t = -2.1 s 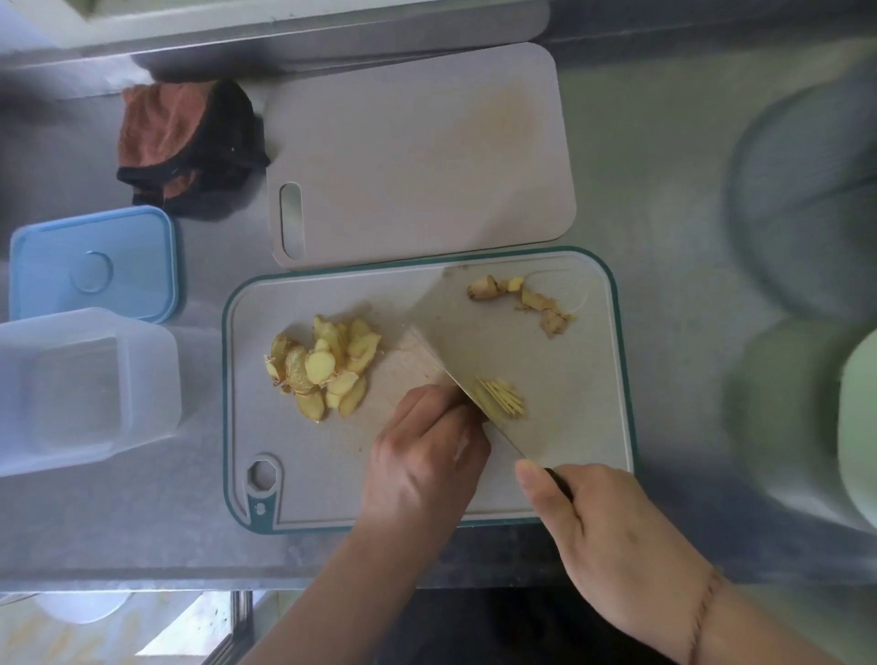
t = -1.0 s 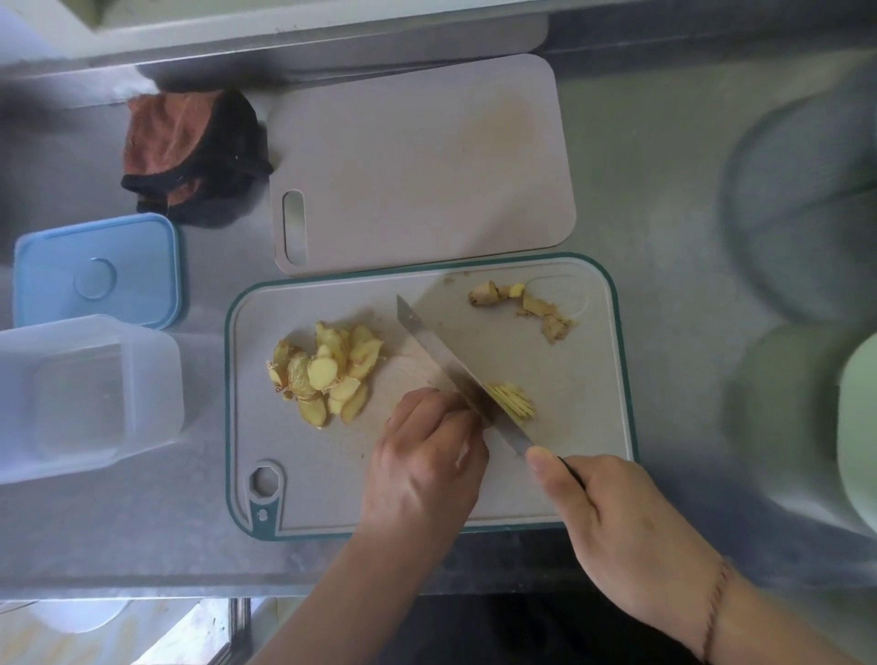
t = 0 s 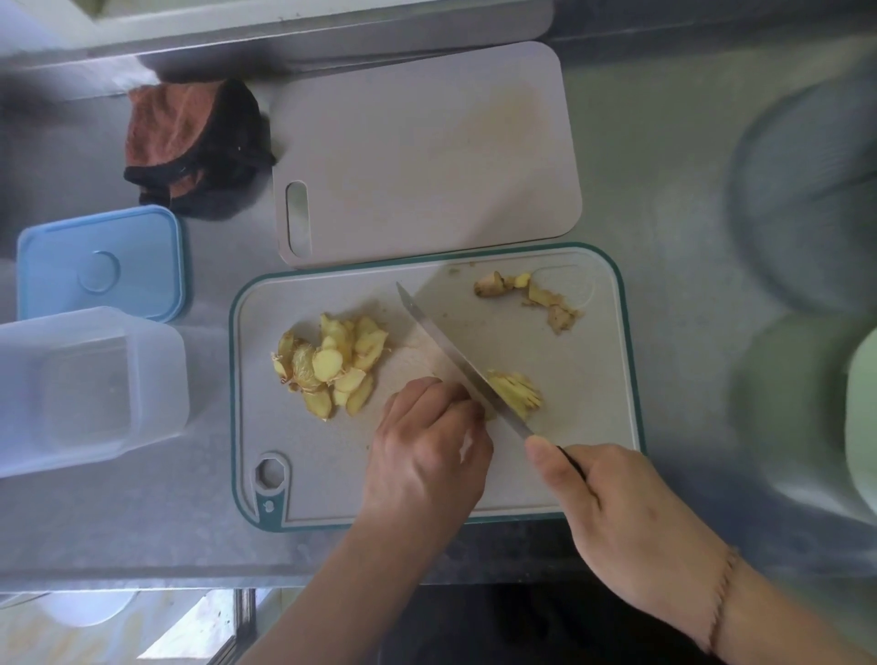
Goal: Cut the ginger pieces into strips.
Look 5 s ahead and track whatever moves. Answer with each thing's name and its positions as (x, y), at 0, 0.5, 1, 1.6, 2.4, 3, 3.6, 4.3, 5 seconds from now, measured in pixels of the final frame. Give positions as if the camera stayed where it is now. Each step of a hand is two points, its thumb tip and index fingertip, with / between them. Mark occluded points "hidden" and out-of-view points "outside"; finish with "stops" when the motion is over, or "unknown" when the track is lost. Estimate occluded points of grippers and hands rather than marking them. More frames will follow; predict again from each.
steel cleaver with black handle: (482, 387) (477, 401) (474, 396) (481, 401) (486, 385) (479, 412) (476, 406) (470, 433) (515, 415)
bunch of thin ginger strips: (517, 394) (517, 394) (517, 394) (517, 394) (517, 394) (517, 394) (517, 394) (517, 394) (532, 382)
left hand: (468, 416)/(471, 415) (463, 414)/(471, 415) (464, 414)/(472, 416) (464, 408)/(466, 408) (458, 411)/(465, 410) (459, 409)/(463, 408) (459, 406)/(467, 409) (434, 442)/(437, 434) (474, 453)/(485, 449)
right hand: (526, 451)/(581, 516) (515, 462)/(569, 525) (519, 465)/(575, 531) (525, 466)/(587, 536) (530, 446)/(584, 509) (524, 474)/(588, 540) (525, 473)/(576, 534) (511, 491)/(578, 548) (587, 494)/(618, 521)

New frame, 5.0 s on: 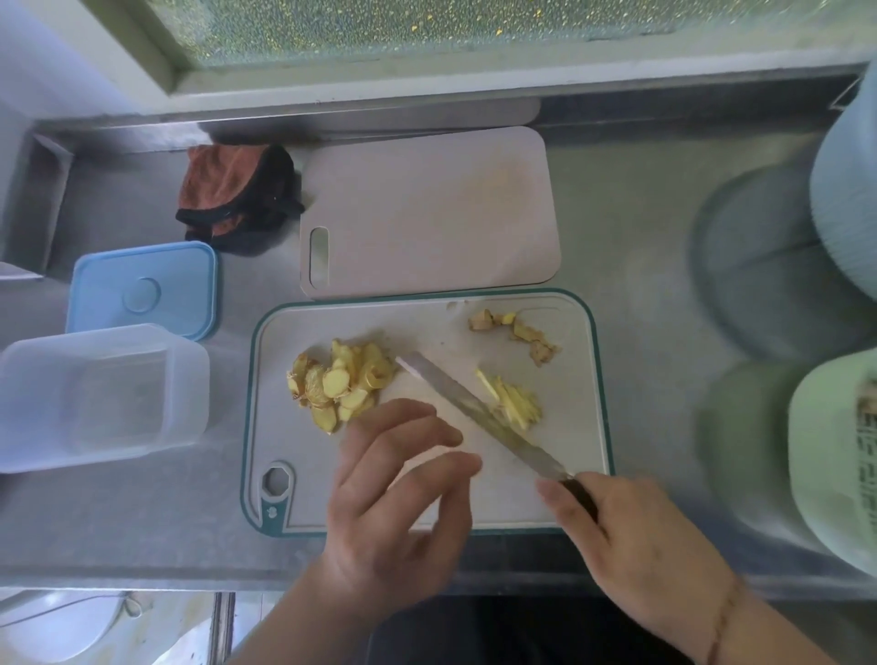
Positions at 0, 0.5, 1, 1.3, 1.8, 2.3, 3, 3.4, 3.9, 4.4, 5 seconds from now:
steel cleaver with black handle: (496, 429) (516, 456) (506, 453) (471, 460) (486, 474) (516, 432) (524, 395) (530, 392) (529, 394) (523, 395) (524, 402)
bunch of thin ginger strips: (513, 403) (517, 401) (522, 397) (506, 382) (505, 395) (503, 409) stops
small stack of ginger slices: hidden hidden hidden hidden hidden hidden (396, 361) (377, 361) (369, 364) (428, 432) (427, 432)
left hand: (459, 454)/(467, 450) (548, 460)/(501, 448) (545, 445)/(541, 444) (575, 460)/(566, 469) (541, 432)/(532, 437) (366, 350)/(369, 350) (389, 362)/(386, 356) (358, 363)/(378, 342) (345, 350)/(370, 350) (418, 434)/(419, 420) (332, 391)/(330, 368)
right hand: (552, 493)/(584, 528) (533, 495)/(593, 529) (535, 504)/(601, 527) (530, 514)/(595, 529) (529, 508)/(596, 535) (565, 476)/(615, 520) (569, 461)/(613, 506) (574, 462)/(608, 496) (575, 463)/(618, 498) (569, 463)/(618, 510) (570, 466)/(618, 510)

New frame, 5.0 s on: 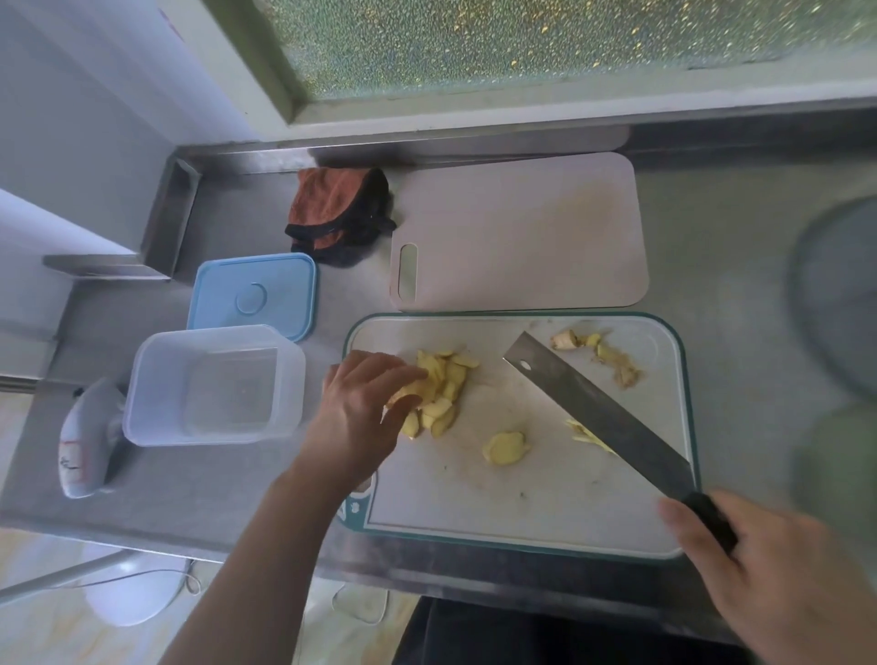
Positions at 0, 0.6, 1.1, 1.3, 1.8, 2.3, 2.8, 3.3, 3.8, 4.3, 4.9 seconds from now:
steel cleaver with black handle: (614, 425) (621, 427) (633, 426) (628, 427) (624, 425) (630, 425) (634, 428) (638, 429) (638, 439) (625, 439) (563, 451)
small stack of ginger slices: (504, 447) (504, 447) (504, 447) (511, 449) (508, 449) (511, 444) (515, 439) (508, 443) (510, 453) (526, 433) (533, 435)
oval ginger slice: (412, 392) (416, 405) (507, 423) (506, 424) (506, 424) (510, 421) (512, 425) (507, 439) (507, 451) (525, 430) (531, 432)
left hand: (414, 399)/(415, 377) (425, 412)/(419, 406) (500, 445)/(489, 439) (510, 476)/(497, 462) (503, 457)/(495, 460) (495, 424)/(492, 420) (486, 429)/(497, 414) (504, 437)/(501, 420) (508, 452)/(508, 435) (538, 440)/(511, 404) (527, 451)/(520, 446)
right hand: (671, 494)/(714, 547) (673, 508)/(710, 548) (688, 509)/(704, 540) (683, 508)/(705, 543) (684, 506)/(705, 545) (693, 511)/(715, 545) (697, 513)/(721, 553) (704, 518)/(714, 550) (711, 532)/(716, 559) (679, 518)/(692, 580) (605, 516)/(638, 585)

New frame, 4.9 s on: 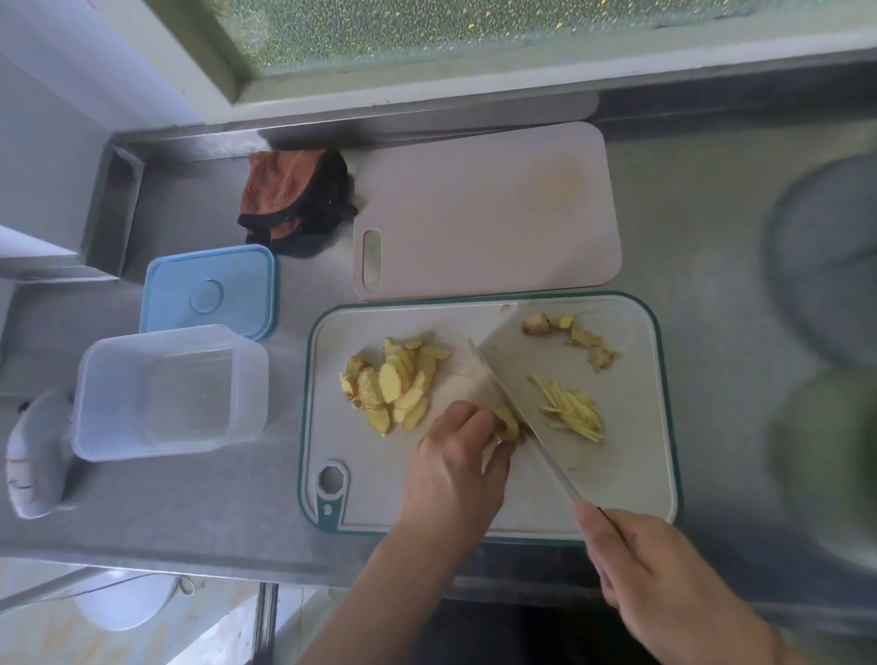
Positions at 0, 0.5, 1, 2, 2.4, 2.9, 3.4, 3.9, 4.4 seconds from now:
steel cleaver with black handle: (536, 441) (533, 435) (532, 440) (539, 437) (539, 442) (534, 444) (536, 422) (521, 427) (522, 432)
left hand: (502, 441)/(494, 436) (504, 428)/(506, 428) stops
right hand: (578, 507)/(615, 574) (574, 486)/(621, 544) (582, 510)/(604, 560) (593, 504)/(618, 571) (598, 518)/(628, 577) (608, 527)/(599, 576) (583, 490)/(613, 557) (565, 473)/(596, 552) (577, 500)/(578, 554)

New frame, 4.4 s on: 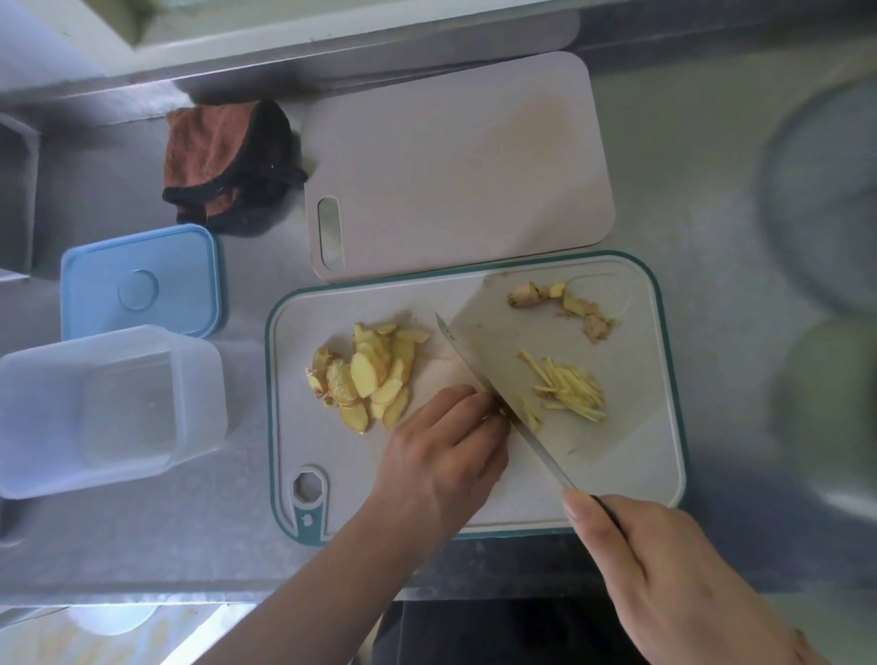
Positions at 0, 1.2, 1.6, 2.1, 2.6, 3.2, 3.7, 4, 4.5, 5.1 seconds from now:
steel cleaver with black handle: (519, 424) (518, 406) (515, 422) (517, 412) (518, 433) (520, 438) (520, 417) (519, 434) (526, 416) (519, 444)
right hand: (592, 506)/(591, 554) (575, 471)/(626, 535) (571, 494)/(622, 557) (569, 483)/(620, 551) (573, 495)/(620, 564) (586, 523)/(630, 575) (579, 489)/(624, 548) (577, 501)/(629, 574) (587, 477)/(629, 552) (581, 514)/(627, 582)

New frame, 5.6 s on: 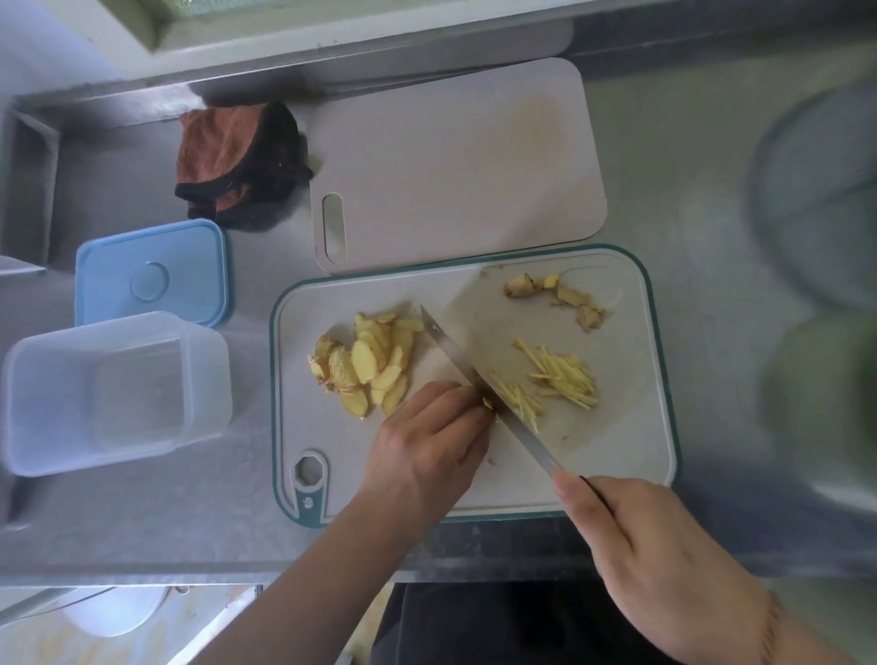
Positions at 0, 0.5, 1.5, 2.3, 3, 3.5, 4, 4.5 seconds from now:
steel cleaver with black handle: (507, 414) (504, 410) (499, 401) (500, 412) (506, 387) (500, 423) (539, 410) (574, 435)
left hand: (479, 411)/(485, 407) (477, 413)/(485, 408) (478, 412)/(481, 408) (477, 417)/(482, 411) (476, 421)/(480, 413) (471, 429)/(474, 421) (523, 448)/(530, 445) (570, 397)/(561, 414)
right hand: (557, 470)/(610, 543) (547, 472)/(604, 536) (547, 447)/(597, 521) (548, 476)/(603, 543) (559, 455)/(608, 518) (555, 479)/(602, 543) (614, 488)/(617, 489) (613, 518)/(635, 480)

